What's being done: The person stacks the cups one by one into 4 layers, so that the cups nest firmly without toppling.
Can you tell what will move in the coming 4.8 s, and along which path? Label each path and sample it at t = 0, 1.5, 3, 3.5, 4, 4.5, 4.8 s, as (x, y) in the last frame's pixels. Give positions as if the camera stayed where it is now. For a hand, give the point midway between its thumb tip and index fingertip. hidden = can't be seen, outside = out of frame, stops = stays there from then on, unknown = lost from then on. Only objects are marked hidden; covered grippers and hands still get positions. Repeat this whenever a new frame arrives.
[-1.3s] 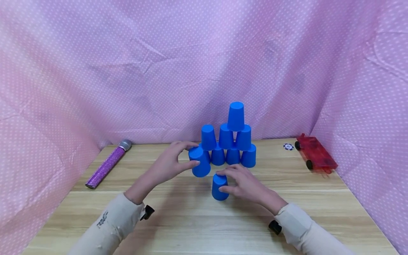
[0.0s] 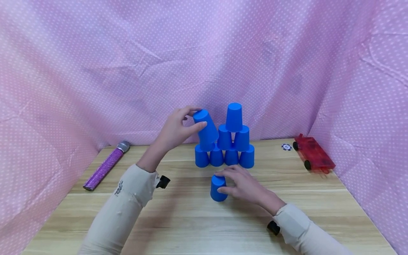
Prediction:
blue plastic cup: (206, 126) (212, 113) (215, 117) stops
left hand: (202, 117) (209, 102) (214, 107) (215, 108) (215, 108) (211, 106) (196, 117)

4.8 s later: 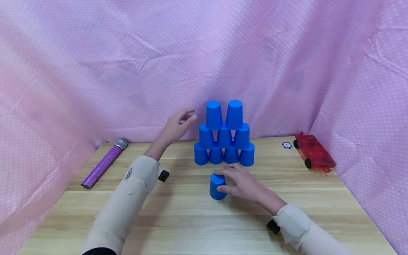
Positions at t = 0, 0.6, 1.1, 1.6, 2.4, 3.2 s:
blue plastic cup: (218, 186) (218, 186) (218, 187) (218, 188) (248, 131) (230, 87)
left hand: (195, 114) (197, 154) stops
right hand: (215, 182) (216, 183) (215, 184) (217, 183) (251, 122) (231, 73)

